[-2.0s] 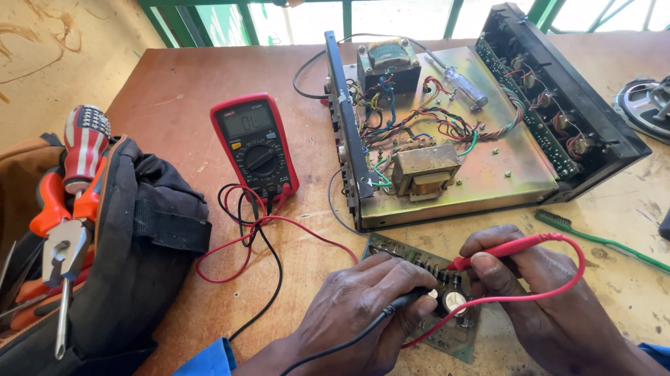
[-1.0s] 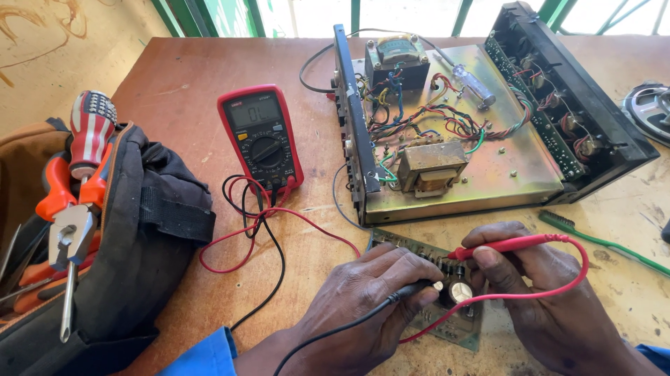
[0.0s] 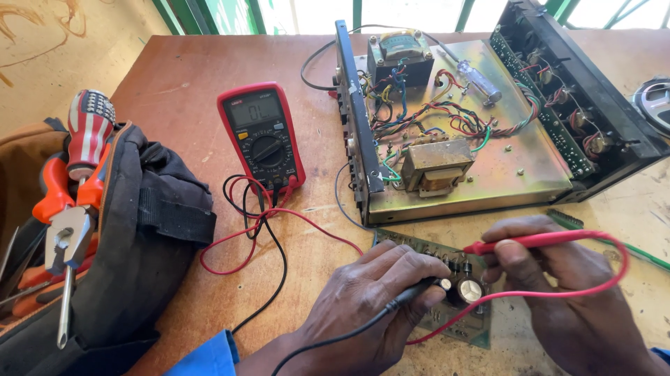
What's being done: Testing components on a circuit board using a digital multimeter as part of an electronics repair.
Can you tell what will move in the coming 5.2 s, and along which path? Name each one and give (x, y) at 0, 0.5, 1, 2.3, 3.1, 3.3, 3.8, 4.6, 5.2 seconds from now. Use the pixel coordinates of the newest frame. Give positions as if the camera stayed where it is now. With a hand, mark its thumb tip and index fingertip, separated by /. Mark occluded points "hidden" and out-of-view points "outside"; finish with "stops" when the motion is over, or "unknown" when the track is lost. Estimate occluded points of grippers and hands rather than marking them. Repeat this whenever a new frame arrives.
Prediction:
red multimeter probe: (523, 242) (523, 244) (518, 245) (549, 289) (538, 276) (539, 275) (538, 273) (542, 273) (542, 262)
black multimeter probe: (412, 292) (424, 297) (421, 292) (434, 253) (431, 253) (433, 252) (437, 256) (438, 256) (438, 247)
left hand: (438, 290)/(445, 277) (447, 296)/(452, 283) (443, 294)/(453, 284) (460, 254)/(465, 250) (459, 252)/(466, 248) (461, 251)/(468, 247) (463, 254)/(469, 246) (463, 254)/(470, 248) (458, 248)/(465, 238)
right hand: (503, 246)/(485, 243) (506, 249)/(489, 250) (497, 253)/(484, 244) (507, 280)/(498, 276) (503, 270)/(495, 264) (505, 271)/(498, 261) (504, 266)/(498, 256) (507, 276)/(497, 258) (515, 263)/(507, 252)

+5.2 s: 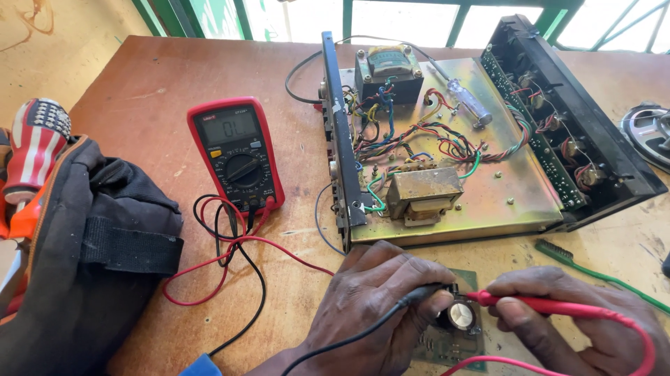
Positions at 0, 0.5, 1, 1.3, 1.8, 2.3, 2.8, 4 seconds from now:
red multimeter probe: (534, 304) (535, 293) (543, 288) (538, 285) (437, 307) (418, 317) (419, 312) (421, 307)
black multimeter probe: (424, 292) (429, 310) (411, 292) (314, 263) (315, 288) (307, 285) (308, 293) (314, 300)
left hand: (446, 297)/(453, 281) (457, 318)/(455, 301) (439, 294)/(452, 282) (348, 280)/(356, 281) (342, 301)/(337, 302) (334, 288)/(334, 290) (337, 292)/(332, 295) (339, 298)/(336, 300)
right hand: (505, 303)/(496, 289) (508, 293)/(496, 280) (510, 285)/(495, 268) (514, 280)/(496, 257) (406, 313)/(402, 298) (397, 325)/(380, 298) (399, 318)/(382, 293) (400, 315)/(384, 296)

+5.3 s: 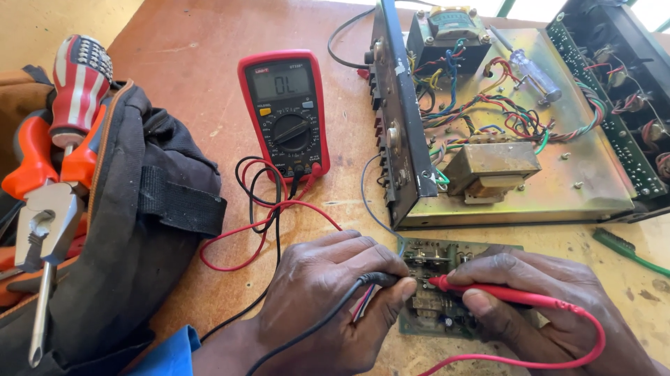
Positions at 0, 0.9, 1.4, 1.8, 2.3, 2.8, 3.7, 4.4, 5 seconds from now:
red multimeter probe: (494, 292) (535, 288) (624, 298) (636, 300) (652, 278) (661, 264) (593, 275) (610, 292) (613, 275)
black multimeter probe: (381, 279) (380, 281) (384, 292) (390, 292) (392, 315) (433, 274) (414, 262) (387, 262) (391, 270)
green circuit board: (450, 290) (450, 290) (450, 290) (450, 290) (450, 290) (450, 290) (465, 290) (479, 305) (500, 340)
left hand: (414, 282)/(404, 285) (418, 284)/(408, 281) (426, 298)/(422, 283) (429, 299)/(425, 283) (437, 310)/(454, 284) (475, 338)/(466, 264) (454, 325)/(442, 258) (438, 292)/(426, 255) (441, 302)/(427, 269)
right hand: (470, 298)/(451, 279) (519, 297)/(490, 266) (598, 296)/(572, 280) (593, 294)/(576, 282) (602, 273)/(576, 246) (611, 261)/(596, 239) (541, 332)/(541, 263) (576, 342)/(556, 301) (588, 282)/(542, 279)

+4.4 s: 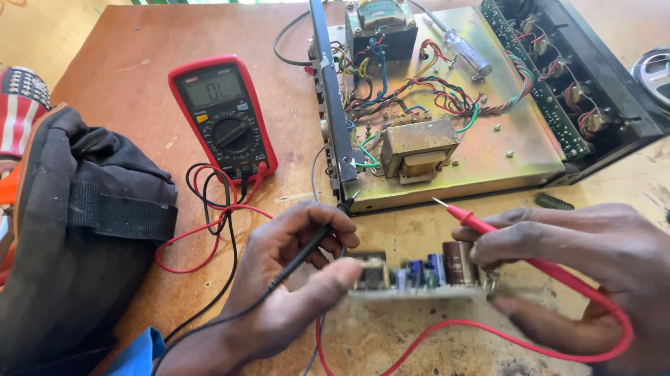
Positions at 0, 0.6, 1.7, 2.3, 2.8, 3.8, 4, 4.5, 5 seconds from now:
red multimeter probe: (513, 249) (529, 233) (494, 240) (505, 252) (466, 300) (495, 279) (478, 296) (475, 295) (437, 348)
black multimeter probe: (312, 244) (313, 252) (342, 278) (282, 275) (300, 311) (334, 280) (300, 307) (306, 317) (379, 292)
green circuit board: (417, 277) (433, 307) (412, 270) (387, 269) stops
left hand: (355, 266)/(353, 234) (354, 275)/(354, 247) (351, 289)/(372, 289) (307, 293)/(352, 231) (331, 315)/(373, 285) (359, 301)/(328, 286) (346, 282)/(350, 277) (330, 327)/(364, 295) (381, 339)/(394, 316)
right hand: (487, 298)/(470, 263) (506, 243)/(474, 246) (485, 292)/(475, 258) (482, 282)/(468, 264) (446, 320)/(413, 287) (498, 296)/(455, 231) (471, 315)/(428, 254) (452, 308)/(423, 254) (421, 361)/(423, 321)

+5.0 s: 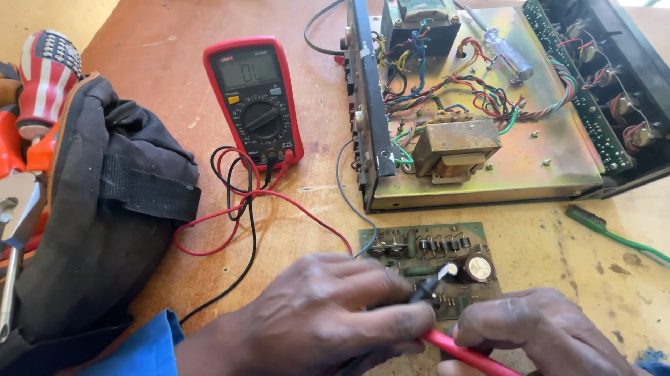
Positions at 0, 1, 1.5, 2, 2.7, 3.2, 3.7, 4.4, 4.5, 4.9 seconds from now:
red multimeter probe: (471, 357) (449, 365) outside (442, 316) (421, 287) stops
black multimeter probe: (419, 295) (307, 336) (364, 324) (386, 301) (403, 296) (421, 291) stops
green circuit board: (431, 269) (450, 271) (522, 251) (546, 256) (560, 267) (562, 301) (548, 309) (500, 304) (507, 314) (548, 290)
left hand: (419, 343)/(431, 320) (357, 340)/(384, 302) (393, 335)/(414, 317) (383, 285)/(428, 267) outside/(527, 185) (510, 371)/(505, 217) (490, 356)/(449, 200) (413, 234)/(474, 187) (418, 247)/(488, 199) (456, 228)/(481, 202)
right hand: (449, 368)/(453, 327) (490, 283)/(488, 243) (558, 269)/(589, 216) (585, 267)/(606, 211) (593, 278)/(605, 220) (654, 281)/(565, 233) (645, 284)/(569, 248) (529, 375)/(615, 273) (548, 341)/(591, 254) (611, 340)/(580, 295)

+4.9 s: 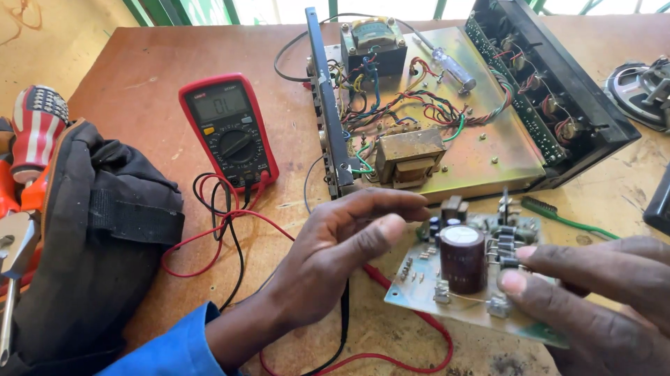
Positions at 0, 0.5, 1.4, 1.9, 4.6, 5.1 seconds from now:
green circuit board: (476, 272) (443, 282) (476, 307) (526, 317) (477, 270) (471, 267)
left hand: (398, 227)/(424, 204) (437, 326)/(442, 230) (421, 365)/(462, 243) (415, 354)/(480, 304) (426, 325)/(464, 305) (437, 304)/(459, 297)
right hand: (544, 312)/(511, 275) (511, 323)/(477, 295) (499, 295)/(512, 239) (567, 302)/(543, 238) (490, 314)/(540, 219) (482, 278)/(504, 204)

